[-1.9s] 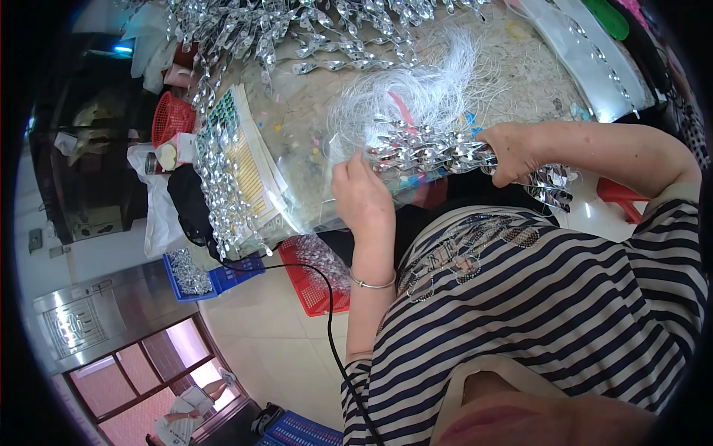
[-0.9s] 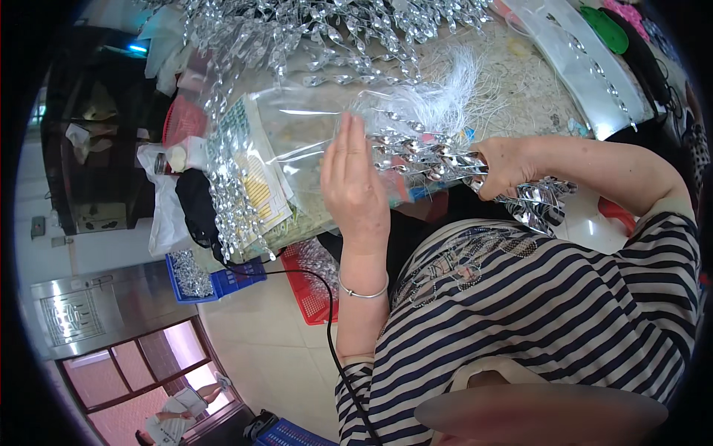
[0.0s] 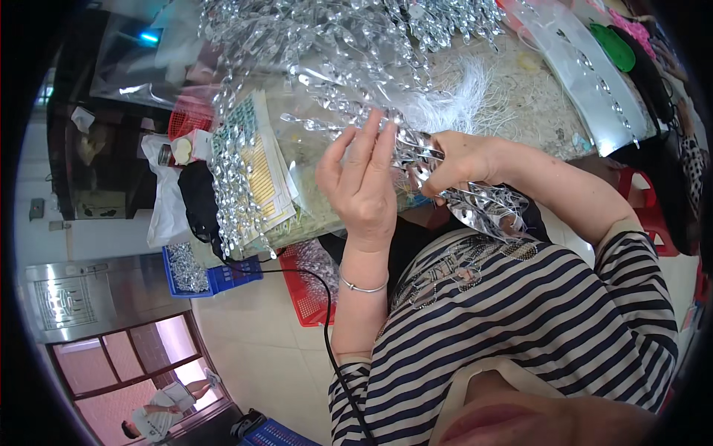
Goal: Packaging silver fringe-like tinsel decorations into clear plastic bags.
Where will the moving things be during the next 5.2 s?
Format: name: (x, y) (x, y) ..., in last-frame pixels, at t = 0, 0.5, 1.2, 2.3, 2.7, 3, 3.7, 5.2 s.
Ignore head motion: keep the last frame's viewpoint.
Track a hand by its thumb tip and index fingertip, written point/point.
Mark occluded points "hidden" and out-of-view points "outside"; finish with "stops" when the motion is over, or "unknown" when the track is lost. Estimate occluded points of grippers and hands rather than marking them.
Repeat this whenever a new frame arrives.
clear plastic bag: (278, 89) (281, 100) (310, 98) (335, 143) (326, 150) (321, 157) (318, 162) (339, 152)
bundle of twisted silver tinsel: (412, 151) (388, 146) (366, 134) (343, 140) (331, 144) (328, 146) (320, 152) (335, 142)
left hand: (387, 151)/(392, 126) (354, 155)/(352, 127) (366, 165)/(362, 158) (374, 191)/(375, 183) (367, 202)/(364, 195) (351, 211)/(327, 199) (355, 215)/(333, 199) (384, 192)/(344, 157)
right hand: (430, 196)/(423, 185) (409, 195)/(405, 187) (380, 181)/(375, 166) (317, 133)/(324, 114) (384, 183)/(371, 145) (368, 208)/(341, 166) (376, 198)/(346, 180) (428, 148)/(416, 125)

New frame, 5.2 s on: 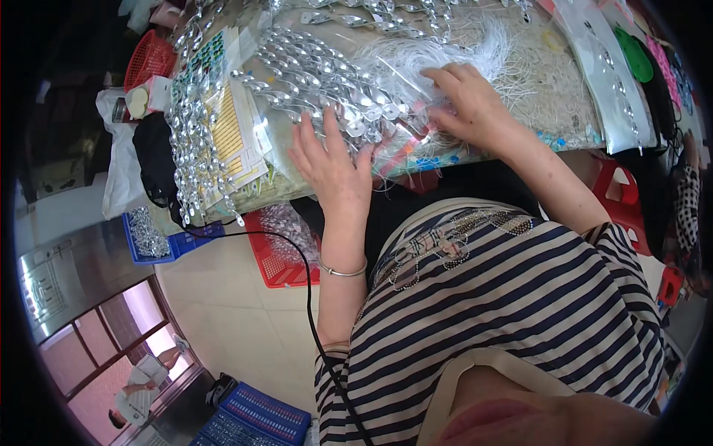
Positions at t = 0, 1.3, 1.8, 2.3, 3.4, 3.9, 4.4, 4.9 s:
bundle of twisted silver tinsel: (329, 87) (322, 77) (308, 86) (276, 94) (263, 124) stops
bundle of twisted silver tinsel: (195, 145) (195, 145) (195, 145) (195, 145) (200, 146) (205, 141) stops
left hand: (377, 151)/(335, 107) (392, 141)/(370, 104) (403, 150)/(364, 111) (267, 196)/(228, 211) (240, 187)/(204, 197) (243, 186)/(204, 205) (227, 207)/(206, 215) (204, 216)/(199, 216)
right hand: (436, 107)/(427, 79) (455, 98)/(446, 84) (400, 119)/(374, 96) (329, 133)/(292, 113) (224, 134)/(192, 150) (227, 133)/(197, 151) (221, 142)/(204, 155) (224, 145)/(207, 160)

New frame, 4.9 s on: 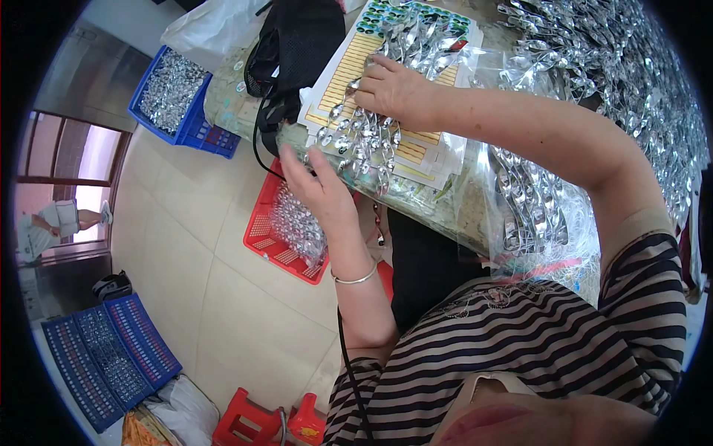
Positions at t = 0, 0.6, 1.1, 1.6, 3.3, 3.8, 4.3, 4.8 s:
bundle of twisted silver tinsel: (392, 91) (409, 89) (442, 21) hidden (546, 268) (546, 265) (539, 258) (540, 263)
left hand: (314, 153)/(296, 144) (341, 145)/(342, 139) (370, 144)/(333, 125) (367, 135)/(357, 114) (568, 256)/(567, 232) (565, 261)/(558, 222) (551, 254)/(545, 222) (549, 251)/(544, 228)
right hand: (391, 108)/(360, 101) (415, 101)/(387, 90) outside unknown

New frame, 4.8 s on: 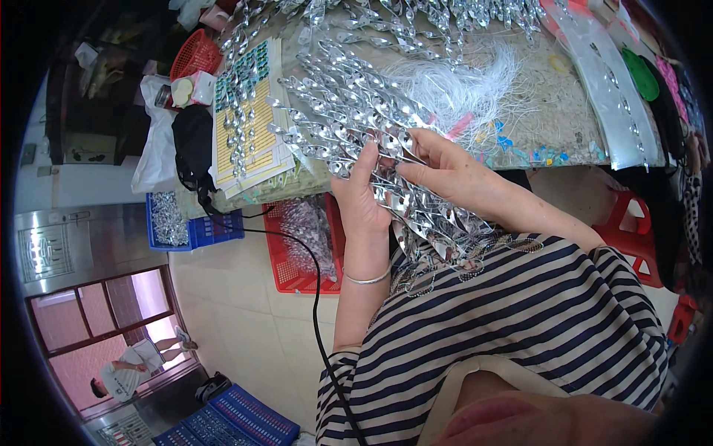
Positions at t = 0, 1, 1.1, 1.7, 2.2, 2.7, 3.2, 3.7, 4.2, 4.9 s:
left hand: (372, 144)/(361, 130) (380, 147)/(363, 129) (377, 146)/(368, 133) (375, 149)/(360, 132) (363, 148)/(362, 131) (366, 153)/(359, 135) (365, 152)/(355, 138) (364, 152)/(365, 145) stops
right hand: (401, 170)/(389, 150) (404, 157)/(404, 161) (406, 158)/(407, 161) (401, 173)/(399, 151) (403, 168)/(404, 146) (402, 171)/(403, 159) (401, 174)/(401, 158) (411, 150)/(401, 154) stops

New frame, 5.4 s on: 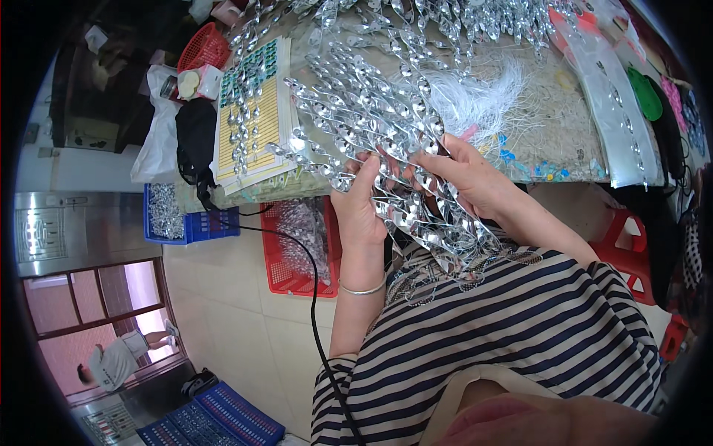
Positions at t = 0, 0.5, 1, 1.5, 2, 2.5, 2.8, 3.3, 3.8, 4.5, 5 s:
bundle of twisted silver tinsel: (399, 162) (398, 161) (397, 157) (391, 158) (399, 159) (398, 170) (400, 164) (399, 156) (397, 152) (406, 148) (397, 137)
left hand: (372, 158)/(367, 156) (374, 157)/(366, 150) (376, 157)/(375, 151) (373, 158)/(368, 150) (355, 163)/(357, 154) (363, 161)/(362, 150) (370, 156)/(371, 151) (382, 153)/(385, 145) (388, 152)/(386, 147) (390, 148)/(392, 131) (425, 138)/(427, 138)
right hand: (418, 158)/(407, 155) (405, 176)/(399, 154) (404, 170)/(397, 150) (406, 167)/(399, 159) (421, 161)/(410, 144) (434, 141)/(424, 135) (435, 130)/(444, 147) (406, 170)/(412, 150) (391, 178)/(395, 147) (412, 161)/(417, 145) (404, 202)/(411, 126)

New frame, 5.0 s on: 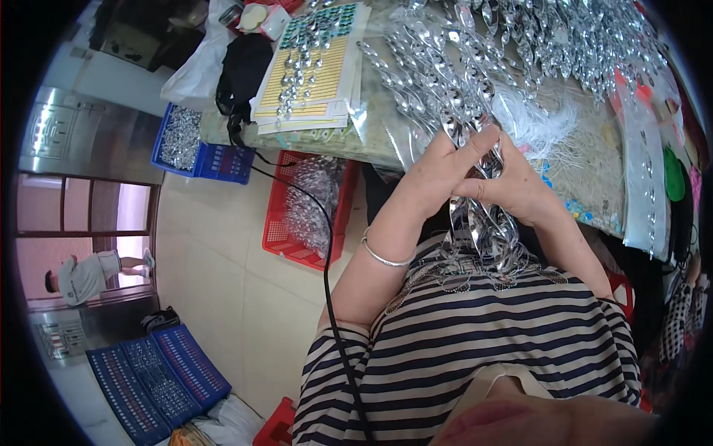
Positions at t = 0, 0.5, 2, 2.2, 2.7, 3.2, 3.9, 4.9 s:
clear plastic bag: (418, 100) (418, 100) (418, 100) (421, 105) (421, 109) (420, 107) (421, 108) (434, 97)
bundle of twisted silver tinsel: (468, 128) (496, 104) (543, 242) (544, 244) (538, 229) (533, 210) (532, 208) (512, 166)
left hand: (498, 137)/(495, 139) (504, 93)/(504, 68) (450, 165)/(449, 124) (447, 154)/(445, 118) (441, 131)/(439, 127) (449, 144)/(452, 138) (458, 153)/(466, 142) (495, 146)/(501, 130)
right hand: (457, 190)/(476, 125) (494, 177)/(479, 114) (547, 271)/(538, 235) (548, 274)/(539, 241) (546, 266)/(535, 235) (538, 246)/(524, 221) (537, 242)/(525, 216) (515, 198)/(503, 179)

